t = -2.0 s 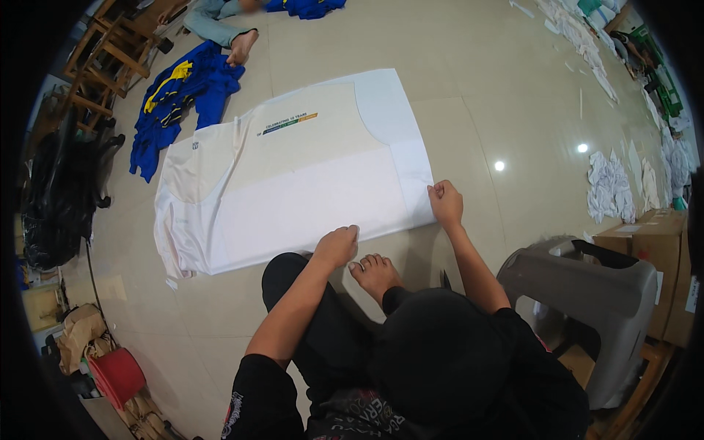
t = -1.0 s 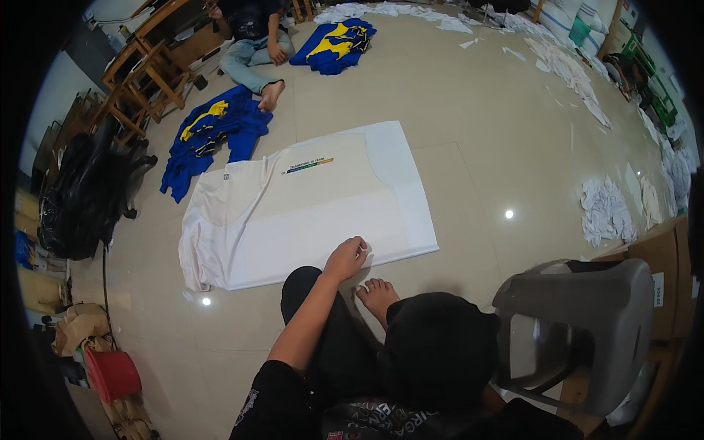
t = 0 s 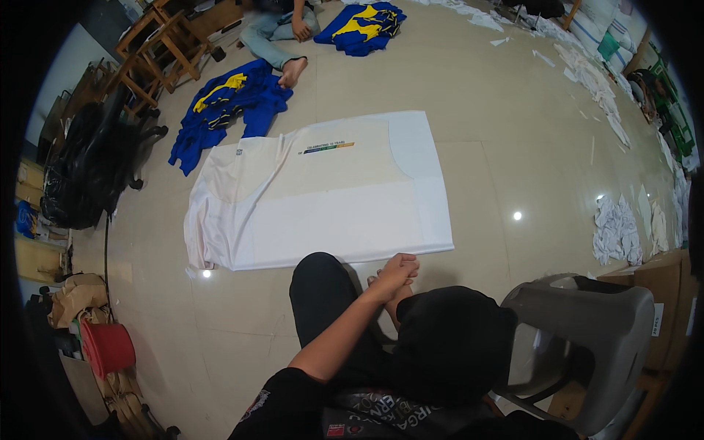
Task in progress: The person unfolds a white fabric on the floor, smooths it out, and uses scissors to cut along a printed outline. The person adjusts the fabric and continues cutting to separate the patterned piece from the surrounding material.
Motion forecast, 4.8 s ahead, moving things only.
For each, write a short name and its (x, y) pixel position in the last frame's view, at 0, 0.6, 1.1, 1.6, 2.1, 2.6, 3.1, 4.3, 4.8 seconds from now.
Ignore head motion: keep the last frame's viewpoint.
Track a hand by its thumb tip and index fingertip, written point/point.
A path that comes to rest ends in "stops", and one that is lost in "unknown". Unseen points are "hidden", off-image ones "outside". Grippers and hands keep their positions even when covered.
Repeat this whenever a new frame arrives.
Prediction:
white printed fabric: (321, 191) (321, 191) (321, 191) (342, 193) stops
black scissors: hidden (438, 294) (433, 285) (430, 281) (431, 275) (431, 274) (432, 275) (431, 276) (430, 266)
right hand: (407, 302)/(412, 298) (428, 301)/(429, 307) (429, 301)/(429, 308) (427, 295)/(427, 305) (428, 288)/(428, 299) (426, 287)/(428, 297) (427, 291)/(427, 298) (427, 293)/(429, 301) (426, 279)/(425, 288)

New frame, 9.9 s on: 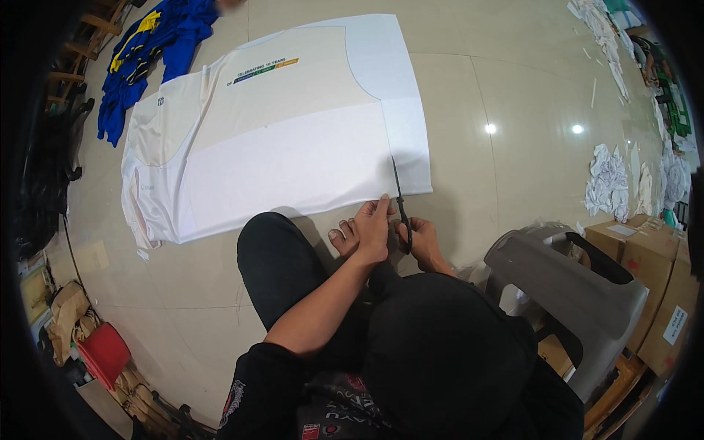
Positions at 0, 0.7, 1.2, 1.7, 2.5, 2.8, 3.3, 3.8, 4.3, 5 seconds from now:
black scissors: (400, 202) (400, 202) (400, 193) (400, 194) (398, 182) (397, 182) (396, 178) (396, 171) (396, 174) (394, 163)
right hand: (397, 225)/(401, 234) (397, 224)/(400, 234) (397, 214)/(399, 223) (396, 217)/(398, 223) (394, 203)/(393, 211) (394, 205)/(394, 211) (393, 201)/(394, 209) (392, 194)/(394, 204) (393, 196)/(395, 205) (391, 183)/(394, 196)

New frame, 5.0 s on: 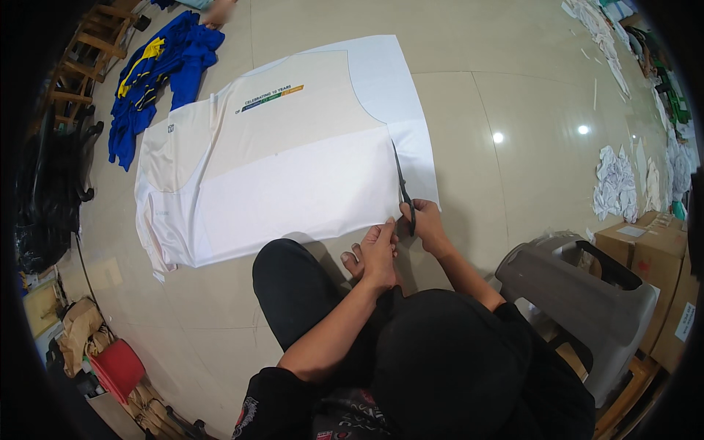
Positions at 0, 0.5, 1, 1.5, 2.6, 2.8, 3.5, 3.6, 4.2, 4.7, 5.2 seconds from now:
black scissors: (403, 185) (403, 185) (402, 180) (400, 175) (399, 167) (399, 168) (398, 166) (398, 165) (400, 167) (433, 179) (441, 173)
left hand: (389, 219)/(392, 232) (388, 218)/(392, 231) (390, 219)/(392, 232) (389, 218)/(391, 231) (390, 219)/(392, 230) (389, 219)/(392, 229) (390, 219)/(392, 231) (390, 220)/(392, 231) (390, 218)/(392, 230) (404, 241)/(406, 253) (372, 215)/(370, 210)
right hand: (401, 205)/(404, 217) (401, 205)/(404, 216) (401, 201)/(404, 213) (399, 194)/(404, 208) (396, 185)/(400, 197) (396, 186)/(401, 199) (396, 186)/(398, 195) (397, 186)/(398, 194) (396, 186)/(400, 196) (439, 203)/(450, 209) (451, 191)/(464, 194)

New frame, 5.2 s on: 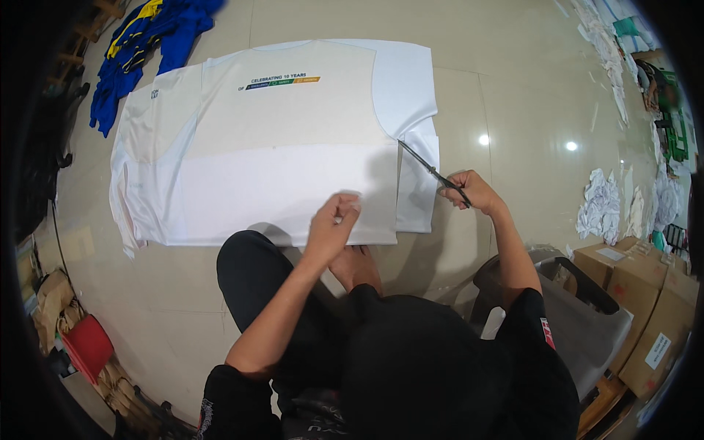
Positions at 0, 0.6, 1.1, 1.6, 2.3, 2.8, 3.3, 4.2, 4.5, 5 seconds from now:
black scissors: (435, 173) (437, 166) (437, 165) (437, 165) (429, 161) (429, 161) (427, 164) (421, 171) (418, 165) (414, 162)
left hand: (360, 208)/(357, 202) (348, 227)/(343, 183) (349, 225)/(343, 183) unknown
right hand: (443, 192)/(455, 197) (449, 185)/(461, 187) (450, 184)/(463, 186) (450, 185)/(463, 186) (439, 180)/(451, 184) (441, 180)/(451, 184) (437, 184)/(447, 189) (430, 192)/(440, 198) (426, 188)/(437, 195) (422, 185)/(431, 192)

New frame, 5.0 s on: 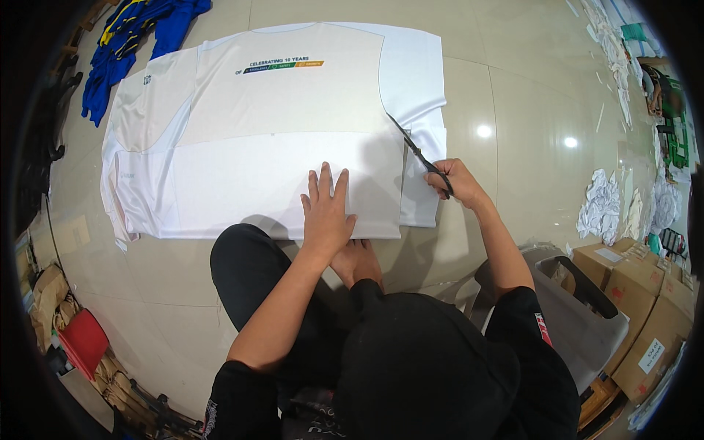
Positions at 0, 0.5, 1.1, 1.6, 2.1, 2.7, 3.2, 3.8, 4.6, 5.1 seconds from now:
black scissors: (418, 153) (416, 156) (412, 160) (414, 158) (406, 147) (404, 148) (401, 151) (399, 151) (394, 138) (391, 139)
right hand: (426, 178)/(435, 185) (422, 181)/(429, 188) (416, 186)/(423, 192) (420, 186)/(426, 193) (409, 174)/(416, 182) (406, 174)/(411, 183) (404, 176)/(408, 183) (399, 176)/(402, 185) (392, 163)/(396, 172) (388, 164)/(391, 172)

